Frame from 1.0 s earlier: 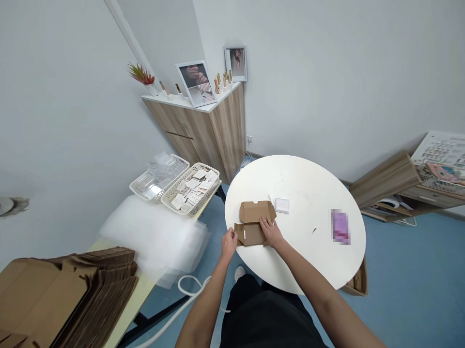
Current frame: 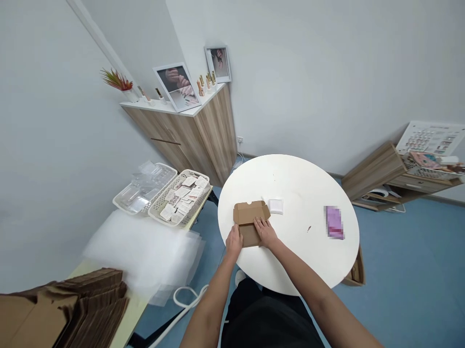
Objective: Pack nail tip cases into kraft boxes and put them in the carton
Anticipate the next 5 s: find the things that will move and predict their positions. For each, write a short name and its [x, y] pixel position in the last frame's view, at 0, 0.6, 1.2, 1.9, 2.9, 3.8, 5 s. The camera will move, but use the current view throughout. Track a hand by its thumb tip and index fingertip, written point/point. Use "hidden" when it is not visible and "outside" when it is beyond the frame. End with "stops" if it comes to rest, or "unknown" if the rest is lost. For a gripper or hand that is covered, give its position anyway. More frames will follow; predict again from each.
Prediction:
kraft cardboard box: [251, 223] [247, 210] [249, 211] [258, 220] [259, 220] [262, 237] [264, 229]
foam-wrapped nail tip case: [276, 206] [274, 205] [276, 198] [258, 235] [262, 233] hidden hidden
left hand: [241, 235]/[240, 227] [249, 229]/[243, 211] [251, 230]/[244, 211] [259, 244]/[255, 222] [245, 206]/[239, 203] [249, 253]/[250, 234] [249, 223]/[250, 224]
right hand: [260, 246]/[252, 220] [275, 205]/[280, 202] [274, 201]/[278, 197] [263, 233]/[261, 228] [271, 198]/[271, 200] [280, 248]/[273, 230] [276, 222]/[278, 226]

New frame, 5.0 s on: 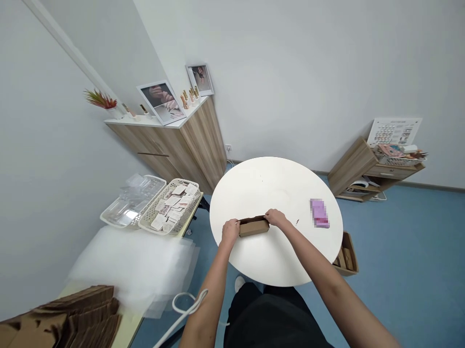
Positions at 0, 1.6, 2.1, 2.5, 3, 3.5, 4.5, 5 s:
kraft cardboard box: [254, 226] [253, 227] [252, 227] [252, 228] [251, 229] [251, 229] [301, 246] [402, 297]
left hand: [239, 222]/[241, 223] [236, 227]/[238, 223] [236, 226]/[238, 222] [237, 228]/[239, 223] [238, 236]/[239, 222] [236, 236]/[241, 224] [287, 250]/[297, 240] [383, 298]/[398, 290]
right hand: [264, 218]/[266, 221] [264, 223]/[263, 223] [265, 222]/[260, 215] [265, 224]/[260, 216] [266, 224]/[261, 217] [266, 229]/[260, 216] [321, 257]/[315, 246] [432, 320]/[421, 299]

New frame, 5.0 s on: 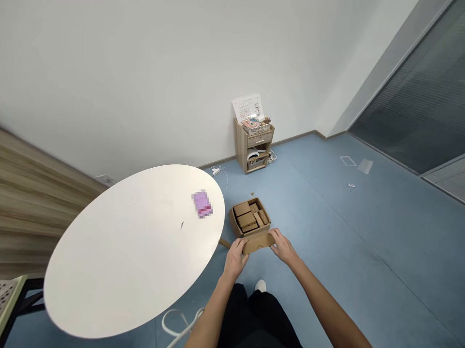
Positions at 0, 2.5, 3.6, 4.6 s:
kraft cardboard box: [258, 242] [249, 213] hidden hidden
left hand: [244, 254]/[250, 241] [241, 224]/[240, 219] outside outside
right hand: [274, 245]/[266, 234] [253, 210]/[253, 211] outside outside

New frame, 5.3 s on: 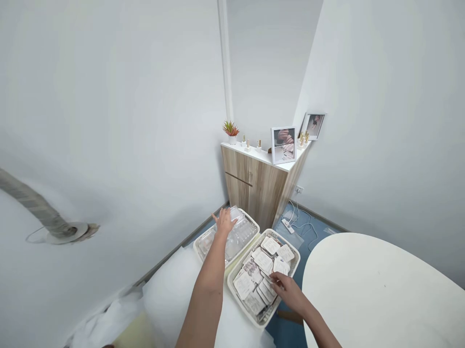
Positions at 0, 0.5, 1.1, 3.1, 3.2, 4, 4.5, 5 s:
clear plastic hinged case: [236, 215] [282, 237] outside outside outside outside stops
left hand: [235, 219]/[231, 208] [276, 242]/[272, 223] outside/[419, 336] outside/[368, 346] outside [285, 316]/[286, 301] [274, 312]/[280, 299] [275, 311]/[281, 300]
right hand: [273, 284]/[269, 279] [308, 290]/[302, 284] outside outside outside [326, 316]/[318, 306] [283, 275]/[282, 270] [289, 264]/[285, 262]

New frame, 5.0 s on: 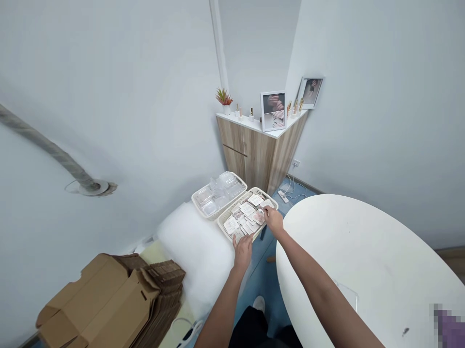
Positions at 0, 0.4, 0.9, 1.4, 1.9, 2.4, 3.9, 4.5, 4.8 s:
clear plastic hinged case: [344, 295] [344, 295] [344, 295] [341, 287] [347, 291] [342, 290] [342, 262] [343, 270] [343, 270]
card of pink nail tips: [260, 217] [301, 230] [334, 283] [325, 279] [329, 282] [331, 285] [338, 263] [343, 270] [343, 270]
left hand: [250, 240]/[256, 234] [255, 240]/[256, 230] [313, 290]/[316, 269] [316, 301]/[323, 282] [321, 303]/[325, 281] [318, 298]/[325, 278] [327, 277]/[337, 264] [287, 265]/[293, 261] [242, 281]/[245, 271]
right hand: [265, 211]/[263, 211] [309, 229]/[305, 230] [345, 283]/[336, 278] [337, 279]/[331, 272] [360, 303]/[358, 296] [348, 295]/[344, 284] [343, 286]/[339, 263] [309, 266]/[302, 261] [266, 271]/[260, 266]

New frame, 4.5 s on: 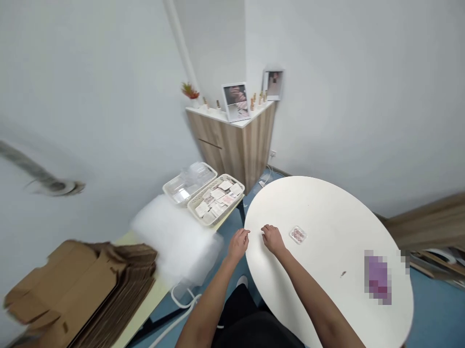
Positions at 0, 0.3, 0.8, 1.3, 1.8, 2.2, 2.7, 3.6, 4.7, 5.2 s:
clear plastic hinged case: [297, 235] [297, 235] [297, 235] [297, 235] [297, 235] [297, 235] [297, 235] [297, 235] [296, 233] [302, 244]
card of pink nail tips: [297, 235] [297, 235] [297, 235] [297, 235] [297, 235] [297, 235] [297, 235] [297, 235] [296, 233] [302, 244]
white foam wrap sheet: [177, 237] [177, 237] [177, 237] [175, 237] [200, 234] [242, 228] [292, 221] [304, 230] [312, 240] [312, 240]
left hand: [245, 235]/[252, 232] [206, 254]/[209, 246] [195, 287]/[192, 261] [188, 263]/[196, 259] [198, 247]/[206, 240] [238, 235]/[248, 230] [282, 218]/[293, 214] [276, 246]/[276, 235] [290, 236]/[298, 225] [297, 250]/[304, 236]
right hand: [265, 235]/[261, 232] [228, 243]/[224, 240] [206, 262]/[200, 256] [194, 264]/[191, 255] [230, 234]/[229, 237] [299, 236]/[295, 233] [335, 277]/[331, 267] [295, 274]/[305, 272] [304, 277]/[308, 260] [296, 291]/[302, 268]

